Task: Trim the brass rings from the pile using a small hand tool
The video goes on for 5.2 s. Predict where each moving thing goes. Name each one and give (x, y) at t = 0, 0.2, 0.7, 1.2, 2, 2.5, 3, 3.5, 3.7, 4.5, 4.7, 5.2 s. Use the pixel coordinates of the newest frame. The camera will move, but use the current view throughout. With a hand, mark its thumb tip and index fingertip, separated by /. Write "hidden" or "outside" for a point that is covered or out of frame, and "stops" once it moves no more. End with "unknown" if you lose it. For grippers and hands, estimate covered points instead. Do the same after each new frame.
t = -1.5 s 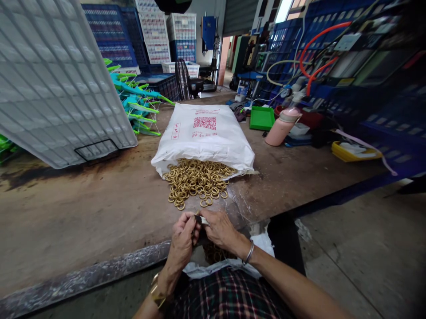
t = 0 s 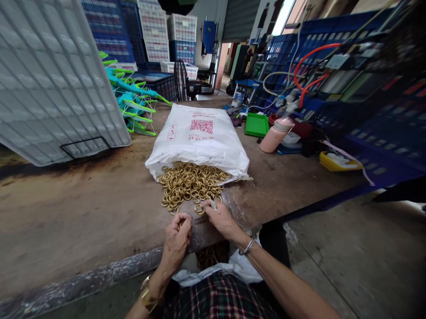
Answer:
small trimming knife with white wrapped handle: (213, 205) (211, 205) (205, 209) (203, 208) (197, 218) (203, 208) (200, 207) (207, 208) (207, 208) (210, 216) (214, 218) (206, 226)
handful of brass rings: (180, 226) (185, 228) hidden hidden hidden (185, 237) (182, 235) hidden hidden hidden hidden hidden
brass ring: (200, 210) (199, 214) (194, 216) (193, 215) (190, 217) (188, 224) hidden hidden hidden hidden hidden hidden
brass ring: (197, 207) (197, 207) (197, 207) (197, 207) (197, 207) (197, 207) (197, 211) (197, 215) (195, 216) (203, 224) (206, 223) (204, 228)
left hand: (192, 217)/(190, 222) (195, 223)/(196, 215) (195, 216)/(195, 223) (195, 216)/(194, 222) (191, 215)/(190, 222) (189, 216)/(190, 224) (186, 219)/(184, 221) (194, 215)/(194, 218) (193, 217)/(192, 214) (205, 224)/(202, 232) (206, 225)/(204, 231) (206, 224)/(204, 235)
right hand: (205, 206)/(203, 210) (201, 209)/(203, 210) (196, 213)/(197, 217) (194, 211)/(196, 218) (201, 223)/(195, 219) (203, 209)/(202, 206) (203, 210)/(200, 207) (200, 213)/(199, 215) (199, 214)/(199, 216) (203, 218)/(206, 225) (210, 218)/(208, 225) (212, 230)/(205, 226)

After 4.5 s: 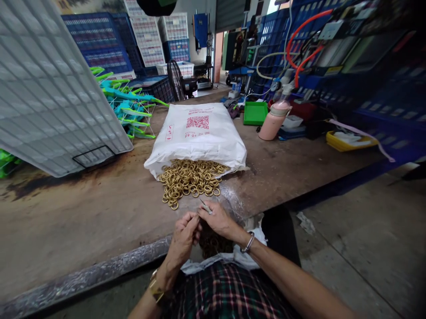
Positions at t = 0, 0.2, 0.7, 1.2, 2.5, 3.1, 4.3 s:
small trimming knife with white wrapped handle: (206, 207) (212, 209) (205, 218) (204, 221) (225, 195) (213, 217) (209, 218)
brass ring: (216, 191) (216, 191) (216, 191) (216, 191) (216, 196) (201, 217) (200, 225)
left hand: (200, 215)/(199, 223) (201, 216)/(201, 222) (202, 215)/(201, 226) (202, 222)/(201, 233) (207, 254)/(201, 245) (207, 241)/(210, 242) (200, 224)/(201, 229)
right hand: (200, 210)/(203, 216) (207, 209)/(206, 217) (211, 221)/(205, 218) (212, 224)/(207, 221) (220, 194)/(217, 194) (207, 218)/(200, 217) (202, 219)/(207, 229)

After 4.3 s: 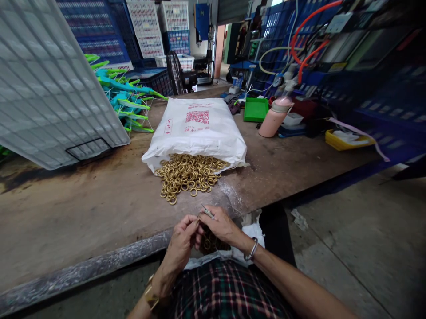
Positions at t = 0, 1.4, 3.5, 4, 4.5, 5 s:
small trimming knife with white wrapped handle: (208, 213) (211, 188) hidden hidden (210, 215) (197, 215)
pile of brass rings: (189, 174) (189, 174) (193, 186) (191, 189) (191, 183) (191, 183)
left hand: (199, 219)/(200, 224) (192, 220)/(194, 225) (165, 175)/(168, 171) (170, 175)/(172, 171) (163, 224)/(166, 222) (185, 235)/(187, 233)
right hand: (201, 214)/(205, 223) (212, 191)/(207, 189) (182, 165)/(177, 160) (191, 168)/(185, 162) (206, 215)/(206, 218) (200, 219)/(199, 213)

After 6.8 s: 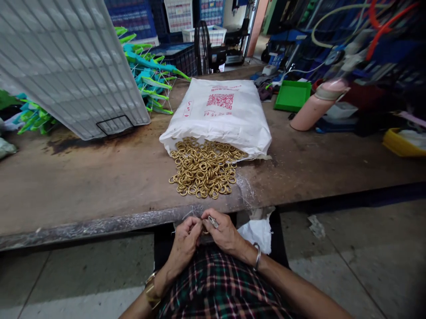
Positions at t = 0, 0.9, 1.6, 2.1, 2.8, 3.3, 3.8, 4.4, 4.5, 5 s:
small trimming knife with white wrapped handle: (212, 222) (219, 204) (214, 205) (207, 213) (213, 206) (211, 198) (226, 189) (225, 191) (225, 192) (219, 196)
brass ring: (202, 221) (205, 211) (203, 212) (200, 212) (210, 224) (192, 229) (193, 220) hidden hidden hidden
brass ring: hidden hidden hidden hidden hidden hidden (215, 190) (211, 195) (210, 196) (208, 199)
left hand: (203, 222)/(203, 230) (204, 214)/(205, 215) (204, 211)/(204, 219) (199, 211)/(200, 217) (207, 226)/(208, 236) (199, 215)/(202, 214) (201, 207)/(201, 206) (211, 194)/(214, 194) (210, 195)/(212, 197) (211, 204)/(209, 205)
right hand: (205, 222)/(202, 223) (207, 206)/(209, 213) (205, 205)/(204, 211) (212, 218)/(206, 215) (216, 210)/(211, 207) (218, 201)/(212, 195) (217, 189)/(218, 194) (213, 196)/(216, 198) (214, 197)/(215, 199) (208, 195)/(215, 203)

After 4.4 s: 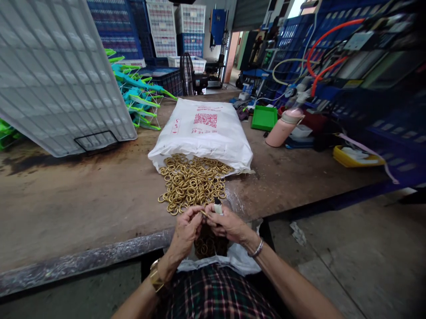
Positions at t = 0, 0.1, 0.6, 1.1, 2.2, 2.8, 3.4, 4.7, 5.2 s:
small trimming knife with white wrapped handle: (218, 207) (218, 209) (212, 213) (212, 219) (221, 213) (217, 217) (208, 228) (202, 233) (201, 234)
brass ring: (204, 213) (203, 214) (201, 217) (201, 220) (202, 239) (192, 239) hidden hidden hidden
brass ring: hidden hidden hidden hidden (209, 213) (209, 213) (197, 226) (194, 233) (193, 233)
left hand: (204, 212)/(206, 211) (203, 213)/(205, 214) (204, 222)/(202, 223) (199, 220)/(199, 229) (203, 236)/(205, 248) (195, 230)/(193, 233) (196, 227)/(196, 235) (195, 229)/(195, 237) (194, 230)/(195, 239)
right hand: (207, 214)/(209, 216) (207, 215)/(208, 217) (201, 213)/(209, 221) (206, 218)/(206, 226) (219, 214)/(217, 213) (215, 218)/(212, 220) (196, 226)/(191, 226) (206, 239)/(201, 238) (205, 237)/(200, 234)

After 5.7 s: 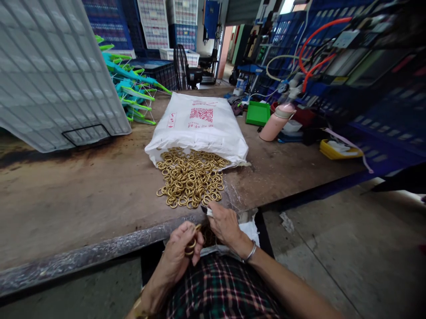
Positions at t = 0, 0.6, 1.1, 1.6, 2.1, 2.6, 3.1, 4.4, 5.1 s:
small trimming knife with white wrapped handle: (208, 212) (206, 203) (221, 195) (218, 201) (212, 207) (206, 218) (206, 218) (210, 203) (215, 214)
handful of brass rings: (190, 247) (186, 239) (191, 226) hidden hidden hidden hidden (191, 238) hidden
brass ring: hidden hidden (210, 199) (203, 210) (203, 215) (201, 216) (201, 218) hidden hidden
left hand: (196, 227)/(199, 238) (189, 221)/(191, 227) (197, 210)/(196, 208) (203, 210)/(201, 214) (204, 215)/(203, 222) (201, 215)/(199, 224) (203, 216)/(200, 230) (195, 220)/(195, 228) (203, 213)/(201, 221)
right hand: (212, 213)/(207, 210) (212, 204)/(208, 202) (211, 197)/(214, 204) (207, 204)/(210, 211) (204, 208)/(208, 215) (208, 222)/(204, 222) (211, 223)/(204, 221) (216, 205)/(210, 202) (207, 213)/(207, 215)

